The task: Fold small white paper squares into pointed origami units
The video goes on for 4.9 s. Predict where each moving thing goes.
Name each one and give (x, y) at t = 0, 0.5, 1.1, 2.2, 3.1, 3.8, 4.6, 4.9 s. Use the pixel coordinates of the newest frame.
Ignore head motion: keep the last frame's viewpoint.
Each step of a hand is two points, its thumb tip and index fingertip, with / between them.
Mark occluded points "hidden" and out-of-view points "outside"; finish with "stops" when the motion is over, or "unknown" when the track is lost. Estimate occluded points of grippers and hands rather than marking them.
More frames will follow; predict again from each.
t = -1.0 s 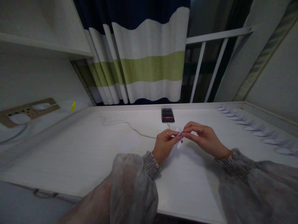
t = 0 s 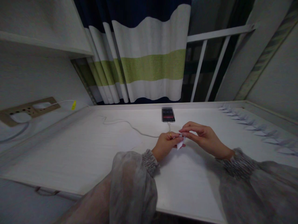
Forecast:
small white folded origami piece: (181, 141) (180, 144) (181, 144) (182, 140) (186, 147) stops
left hand: (187, 138)/(184, 140) (186, 139)/(184, 142) (186, 140)/(186, 141) (187, 141)/(176, 134) (188, 153)/(182, 145) (187, 149)/(182, 145) (186, 145)/(178, 146) (186, 145)/(180, 150)
right hand: (183, 134)/(180, 134) (182, 135)/(182, 137) (182, 134)/(183, 138) (181, 135)/(180, 135) (183, 146)/(189, 151) (188, 142)/(189, 144) (181, 141)/(186, 146) (183, 141)/(187, 147)

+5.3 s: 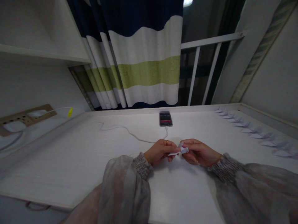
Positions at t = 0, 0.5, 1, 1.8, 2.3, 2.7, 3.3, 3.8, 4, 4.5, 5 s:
small white folded origami piece: (182, 150) (182, 149) (181, 149) (182, 148) (182, 147) (182, 147) (177, 141) (181, 141) (177, 134) (178, 137) (177, 138)
left hand: (182, 149)/(177, 154) (180, 148)/(176, 153) (181, 148)/(177, 143) (181, 150)/(176, 145) (180, 151)/(176, 145) (180, 151)/(176, 145) (178, 142)/(172, 139) (178, 140)/(177, 147) (176, 139)/(173, 144) (180, 142)/(178, 145) (179, 142)/(177, 144)
right hand: (181, 146)/(185, 152) (182, 142)/(187, 151) (179, 144)/(182, 153) (184, 141)/(187, 149) (186, 141)/(190, 147) (188, 142)/(190, 146) (184, 143)/(179, 134) (186, 139)/(180, 139) (188, 138)/(183, 130) (180, 140)/(177, 137) (179, 139)/(176, 139)

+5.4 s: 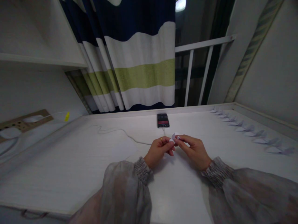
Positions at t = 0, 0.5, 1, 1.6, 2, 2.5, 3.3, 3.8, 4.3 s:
small white folded origami piece: (173, 139) (174, 139) (174, 138) (174, 138) (174, 139) (171, 144) (173, 145) (173, 145) (173, 149)
left hand: (175, 142)/(174, 145) (175, 142)/(173, 146) (175, 143)/(171, 147) (175, 145)/(170, 148) (164, 133)/(167, 136) (172, 141)/(169, 138) (174, 142)/(173, 138) (173, 142)/(172, 139) (176, 145)/(174, 141)
right hand: (176, 140)/(172, 141) (177, 139)/(175, 138) (177, 138)/(175, 138) (178, 138)/(175, 138) (177, 139)/(174, 139) (175, 142)/(171, 138) (179, 139)/(178, 140) (178, 146)/(178, 142) (178, 147)/(183, 148)

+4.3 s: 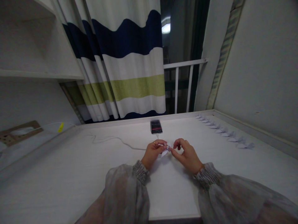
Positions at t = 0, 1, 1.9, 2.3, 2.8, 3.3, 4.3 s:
small white folded origami piece: (166, 151) (174, 155) (175, 158) (175, 156) (173, 152) (174, 155) (266, 154)
left hand: (168, 147)/(167, 144) (174, 157)/(167, 143) (175, 161)/(171, 142) (174, 159)/(170, 143) (174, 155)/(169, 144) (177, 159)/(173, 154) (177, 155)/(175, 152)
right hand: (171, 149)/(174, 149) (183, 147)/(183, 146) (177, 154)/(183, 159) (177, 148)/(180, 156) (176, 152)/(177, 155) (176, 155)/(177, 159) (272, 154)/(269, 155)

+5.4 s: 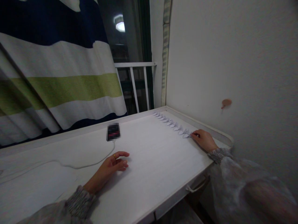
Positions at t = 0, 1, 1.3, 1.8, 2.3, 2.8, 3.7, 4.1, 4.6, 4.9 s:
stack of white paper squares: (37, 198) (37, 198) (37, 198) (37, 198) (48, 206) (64, 212) (80, 212) (80, 193) (86, 177) (90, 173)
left hand: (128, 160)/(129, 156) (127, 161)/(128, 156) (123, 160)/(122, 159) (103, 162)/(104, 157) (71, 184)/(60, 184) (80, 193)/(64, 187) (75, 194)/(85, 185) (51, 192)/(76, 186) (68, 184)/(65, 187) (69, 182)/(69, 179)
right hand: (191, 134)/(191, 136) (180, 128)/(178, 130) (117, 140)/(115, 144) (112, 152)/(111, 155) (111, 157)/(110, 161) (109, 163)/(108, 167) unknown

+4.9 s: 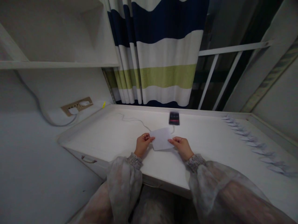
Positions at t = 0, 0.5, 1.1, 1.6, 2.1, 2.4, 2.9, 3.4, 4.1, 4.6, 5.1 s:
stack of white paper squares: (162, 139) (145, 136) (133, 133) (134, 138) stops
single white paper square: hidden (170, 137) (175, 139) (186, 137) (183, 138) (185, 140) (182, 141) (189, 143) stops
left hand: (155, 138)/(153, 136) (139, 135)/(137, 133) (137, 133)/(134, 127) (185, 137)/(183, 135) (180, 135)/(181, 135) (177, 130)/(180, 132) (181, 139)/(177, 132) (187, 142)/(181, 133) (184, 139)/(180, 131) stops
right hand: (168, 140)/(170, 144) (175, 137)/(175, 139) (179, 140)/(180, 139) (190, 137)/(190, 136) (185, 137)/(182, 137) (186, 140)/(183, 136) (190, 144)/(183, 133) (187, 138)/(187, 141) stops

